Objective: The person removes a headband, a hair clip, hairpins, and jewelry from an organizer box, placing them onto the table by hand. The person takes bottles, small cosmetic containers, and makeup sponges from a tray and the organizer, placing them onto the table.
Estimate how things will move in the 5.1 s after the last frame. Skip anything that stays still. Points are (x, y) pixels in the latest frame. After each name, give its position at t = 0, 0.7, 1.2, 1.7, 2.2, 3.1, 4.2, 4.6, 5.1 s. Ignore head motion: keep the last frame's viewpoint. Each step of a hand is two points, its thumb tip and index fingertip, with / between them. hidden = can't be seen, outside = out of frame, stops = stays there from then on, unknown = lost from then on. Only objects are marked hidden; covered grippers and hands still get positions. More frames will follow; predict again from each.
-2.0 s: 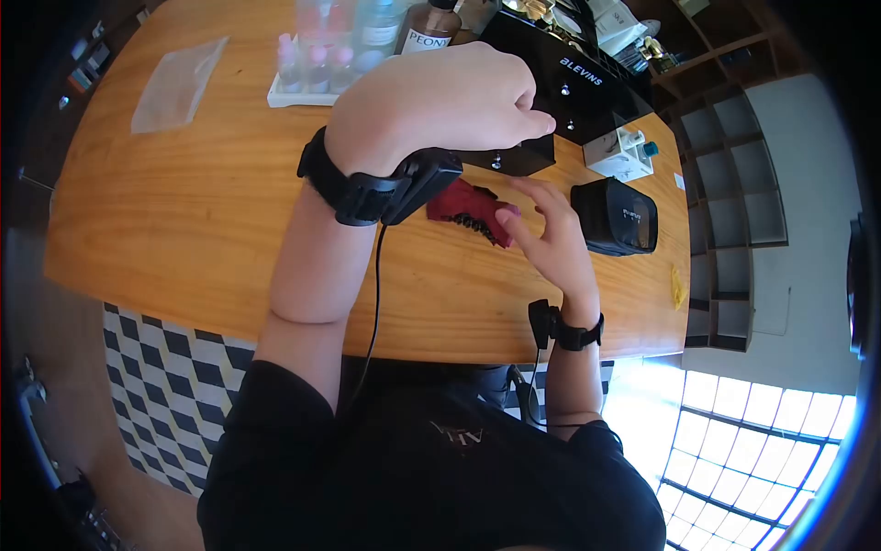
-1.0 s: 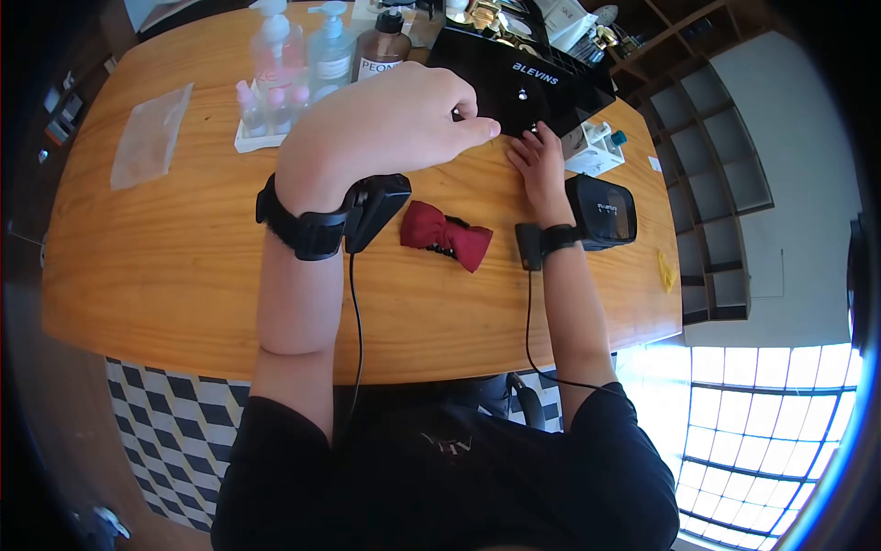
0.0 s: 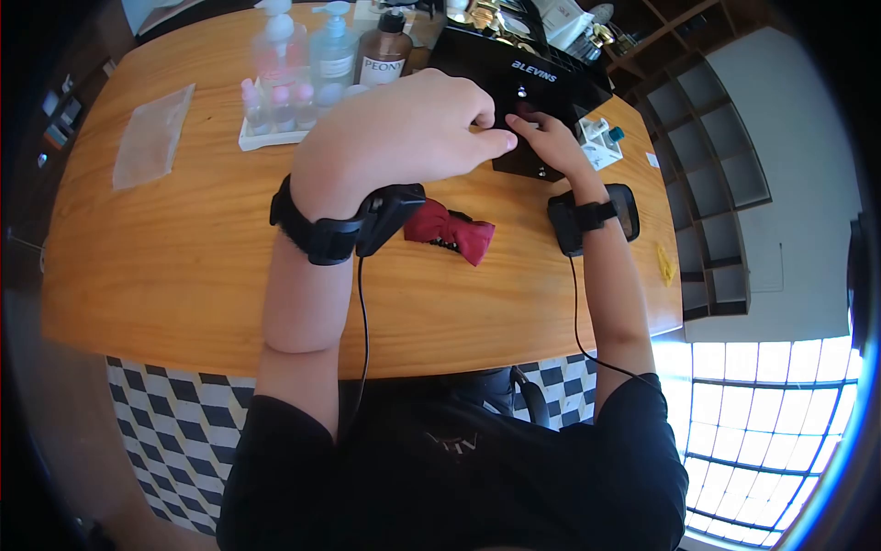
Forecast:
small black drawer with grey lining: (530, 149) (530, 149) (530, 149) (530, 149) (537, 138) (526, 121) hidden hidden hidden
wide black jewelry drawer with white slots: (522, 91) (522, 91) (522, 91) (522, 91) (522, 91) (522, 91) (522, 116) (529, 122) (529, 122)
dark red headband: (524, 110) (511, 237) (519, 238) (444, 239) stops
left hand: (498, 136)/(464, 127) (502, 142)/(467, 136) (504, 149)/(471, 140) (499, 143)/(465, 139) (501, 145)/(464, 140) (498, 145)/(465, 136) (495, 143)/(465, 135) (458, 88)/(449, 75) (457, 96)/(452, 80)
right hand: (512, 116)/(524, 116) (514, 264)/(519, 255) (509, 273)/(516, 268) (471, 249)/(476, 232) (526, 171)/(537, 166) (518, 120)/(525, 121) (534, 159)/(537, 160) (540, 104)/(534, 100) (492, 95)/(491, 89)

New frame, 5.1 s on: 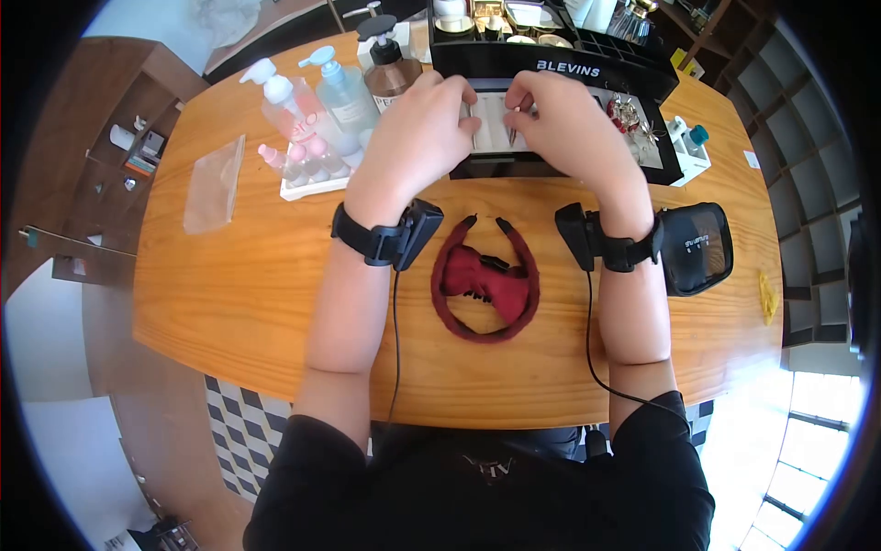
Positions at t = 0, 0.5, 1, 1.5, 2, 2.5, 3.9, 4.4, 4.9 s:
slim silver hairpin: (472, 134) (474, 133) (516, 207) (540, 248) (553, 273) stops
gold hairpin: (512, 131) (534, 153) (541, 272) (553, 271) (564, 270) stops
red ornament hairpin: (543, 124) (543, 124) (543, 124) (543, 124) (544, 125) (550, 136) (543, 261) stops
left hand: (471, 121)/(464, 102) (472, 124)/(463, 105) (541, 202)/(529, 180) (552, 264)/(549, 255) (544, 118)/(534, 102) (557, 116)/(548, 106) (548, 212)/(531, 203) (556, 236)/(536, 220) (569, 232)/(565, 196)
right hand: (514, 111)/(514, 103) (539, 139)/(550, 126) (543, 251)/(542, 244) (617, 209)/(621, 200) (624, 191)/(625, 184) (595, 124)/(595, 117) (576, 238)/(574, 237) (627, 132)/(625, 111) (625, 129)/(627, 106)

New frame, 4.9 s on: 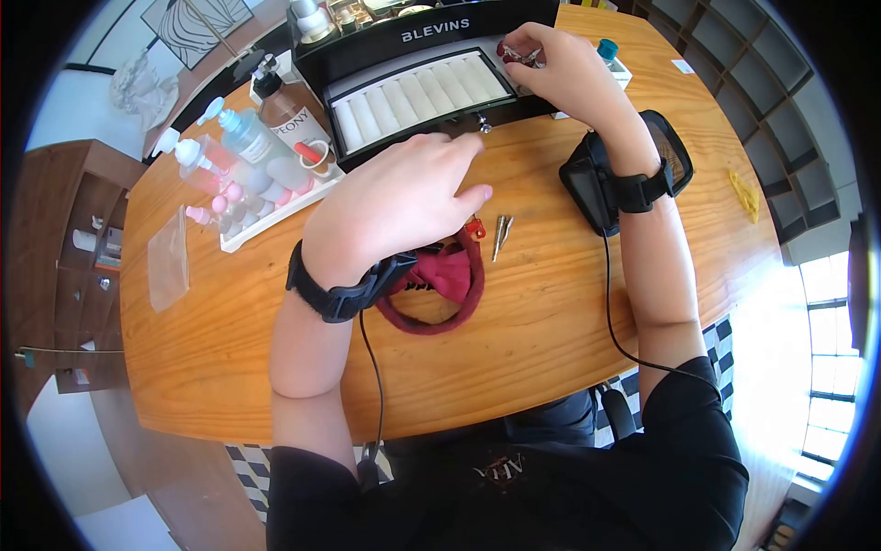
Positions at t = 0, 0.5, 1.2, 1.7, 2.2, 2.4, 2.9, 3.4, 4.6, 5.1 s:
wide black jewelry drawer with white slots: (446, 94) (446, 94) (446, 94) (446, 94) (446, 94) (446, 94) (446, 94) (446, 94) (424, 75) (433, 64)
round gold clip with red beads: (516, 54) (519, 29) (438, 37) (404, 41) (453, 71) (496, 143) (508, 278) (502, 298) stops
gold hair clip with white flowers: (541, 64) (541, 60) (480, 56) (471, 70) (537, 121) (544, 233) (520, 265) stops
left hand: (480, 187)/(468, 152) (486, 189)/(474, 149) (377, 7)/(463, 20) (394, 25)/(430, 17) (463, 65)/(470, 81) (492, 149)/(481, 138) (499, 272)/(485, 256) (510, 278)/(486, 260) (494, 238)/(463, 208) (489, 233)/(460, 202)
right hand: (515, 65)/(510, 43) (525, 26)/(523, 27) (479, 89)/(451, 23) (469, 80)/(476, 4) (543, 97)/(527, 65) (540, 211)/(531, 194) (549, 223)/(545, 208) (479, 150)/(482, 128) (439, 97)/(453, 77) (424, 83)/(438, 56)

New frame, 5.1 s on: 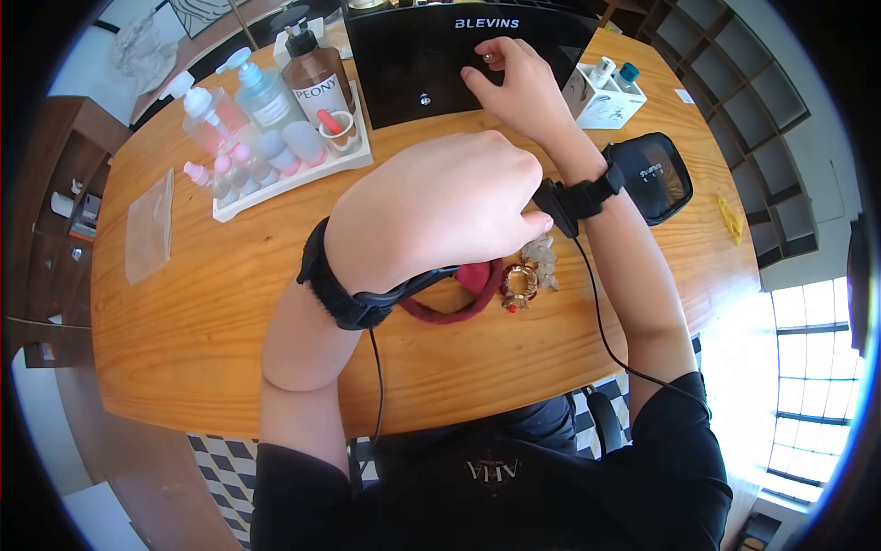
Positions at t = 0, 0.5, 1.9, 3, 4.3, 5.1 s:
left hand: (534, 220)/(501, 189) (520, 202)/(491, 172) (387, 237)/(366, 263) (388, 243)/(374, 268) (380, 236)/(370, 262) (345, 231)/(338, 227)
right hand: (467, 72)/(483, 49) (508, 154)/(504, 143) (506, 166)/(499, 149) (513, 166)/(504, 153) (510, 166)/(501, 153) (508, 168)/(502, 161)

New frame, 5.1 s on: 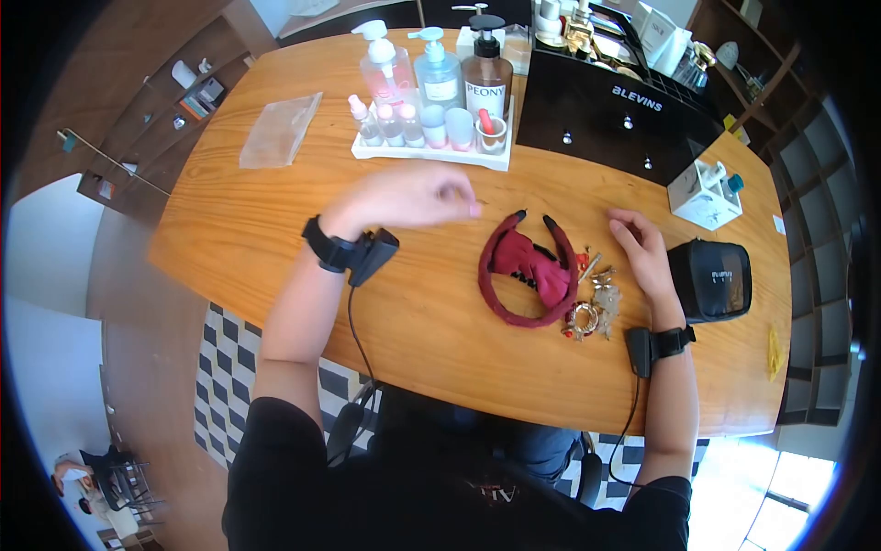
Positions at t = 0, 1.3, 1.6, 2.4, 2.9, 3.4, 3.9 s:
pink pump bottle: (388, 74) (313, 150) (360, 163) stops
light blue pump bottle: (438, 77) (438, 77) (438, 77) (438, 77) (435, 72) (322, 10) (320, 243)
left hand: (473, 213)/(465, 208) (301, 132)/(293, 106) (359, 161)/(344, 125) (394, 18)/(377, 18) (429, 36)/(423, 24) outside (284, 207)/(277, 190)

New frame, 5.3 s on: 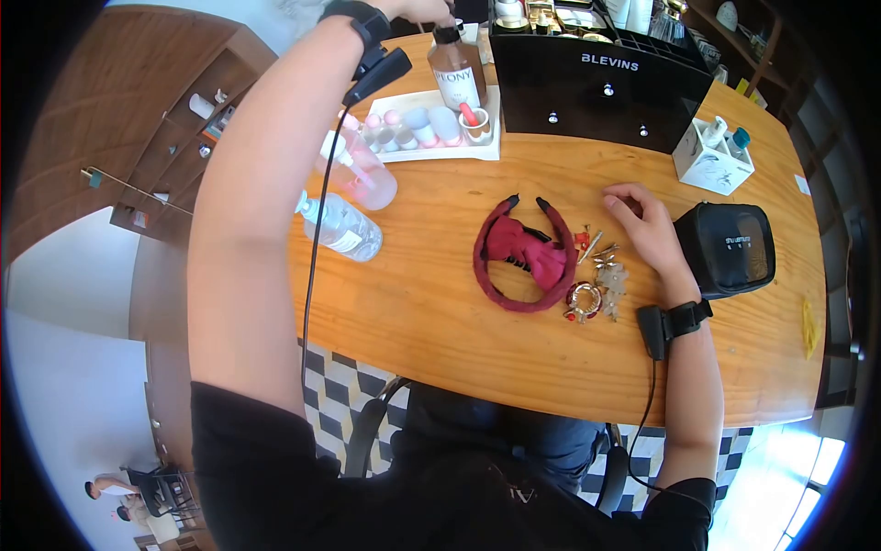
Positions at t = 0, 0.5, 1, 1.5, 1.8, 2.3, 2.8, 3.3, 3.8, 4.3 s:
brown PEONY pump bottle: (457, 72) (402, 93) (348, 292) (340, 286) stops
small spray bottle with pink top: (353, 127) (353, 127) (353, 127) (347, 122) (344, 119) (338, 114) (386, 183) stops
small clear bottle with pink cap: (381, 132) (381, 132) (381, 132) (381, 132) (381, 132) (381, 132) (381, 132) (381, 132) (354, 107) (393, 221)
left hand: (448, 23)/(442, 11) (302, 25)/outside (294, 312)/(306, 262) (218, 212)/(230, 201) (308, 198)/(329, 224) (310, 200)/(342, 214) (315, 197)/(344, 223) (318, 196)/(340, 227) (325, 205)/(344, 220) (326, 203)/(343, 225)
right hand: (608, 203)/(608, 197) (609, 201)/(607, 196) (608, 196)/(608, 187) (401, 118)/(405, 106) (354, 117)/(351, 101) (333, 96)/(340, 94) (382, 167)/(389, 159) (372, 127)/(369, 114) (358, 100)/(358, 85) (391, 217)/(386, 203)

